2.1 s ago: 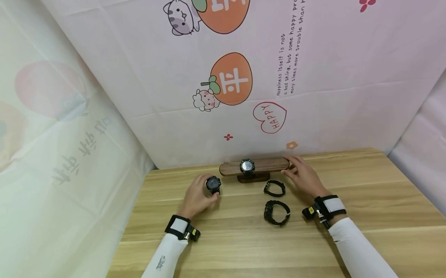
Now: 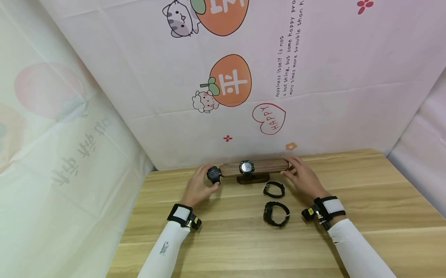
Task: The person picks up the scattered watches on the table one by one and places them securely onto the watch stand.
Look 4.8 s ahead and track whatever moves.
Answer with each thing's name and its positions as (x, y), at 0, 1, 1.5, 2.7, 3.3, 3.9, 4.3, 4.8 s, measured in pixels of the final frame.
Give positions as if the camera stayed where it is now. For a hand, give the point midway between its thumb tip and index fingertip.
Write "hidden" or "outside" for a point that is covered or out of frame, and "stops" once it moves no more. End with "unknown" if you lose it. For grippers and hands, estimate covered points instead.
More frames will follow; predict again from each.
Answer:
black watch with chunky bezel: (214, 175) (218, 172) (220, 171) (225, 169) (226, 169) (230, 168) stops
left hand: (220, 174) (224, 172) (226, 171) (230, 170) (232, 169) (235, 169) stops

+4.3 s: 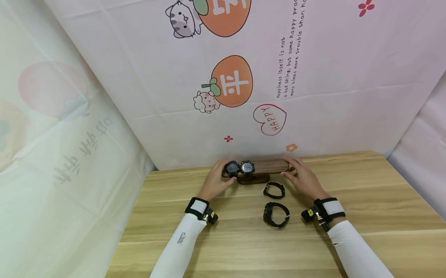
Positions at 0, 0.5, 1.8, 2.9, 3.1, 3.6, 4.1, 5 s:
right hand: (287, 166) (287, 165) (287, 165) (287, 166) (288, 169) (283, 178) (274, 185) (271, 187)

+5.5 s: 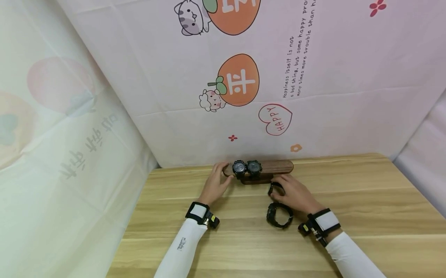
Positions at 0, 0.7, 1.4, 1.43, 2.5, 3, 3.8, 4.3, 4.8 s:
slim black watch: (277, 189) (276, 189) (275, 189) (275, 189) (275, 187) (276, 186) (279, 185) (281, 183) (285, 181)
right hand: (276, 187) (275, 188) (275, 187) (275, 187) (278, 186) (280, 185) (282, 184) (285, 183) (289, 181)

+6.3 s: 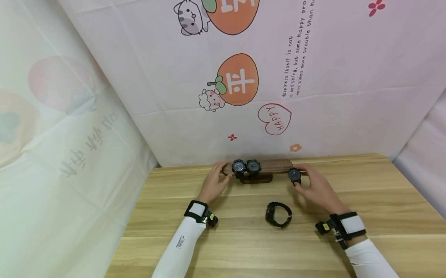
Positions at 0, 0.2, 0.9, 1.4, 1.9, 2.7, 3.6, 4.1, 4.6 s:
slim black watch: (294, 175) (295, 174) (296, 171) (297, 168) (295, 167) (293, 166) (290, 165) stops
right hand: (300, 175) (300, 174) (302, 171) (303, 169) (301, 168) (298, 167) (295, 166) stops

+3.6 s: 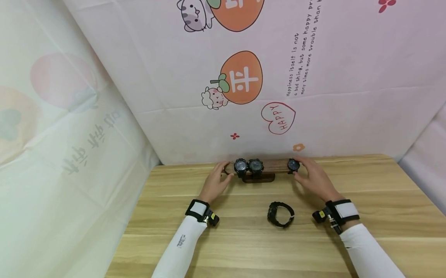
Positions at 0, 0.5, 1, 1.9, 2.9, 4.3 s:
slim black watch: (293, 165) (292, 165) (291, 164) (288, 165) (285, 166) (275, 165)
right hand: (298, 166) (297, 165) (295, 164) (292, 165) (288, 166) (279, 166)

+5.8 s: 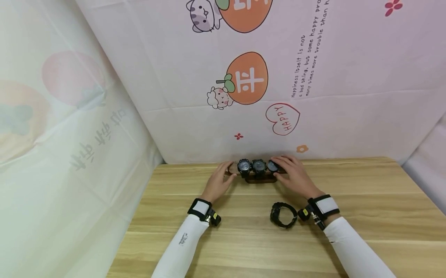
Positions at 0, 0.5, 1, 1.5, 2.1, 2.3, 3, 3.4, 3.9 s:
left hand: (239, 168) (239, 168) (238, 168) (233, 174) (232, 174) (232, 173) (235, 171) stops
right hand: (277, 167) (278, 167) (278, 167) (281, 169) (284, 186) (283, 193) (280, 211) (281, 216) (279, 215)

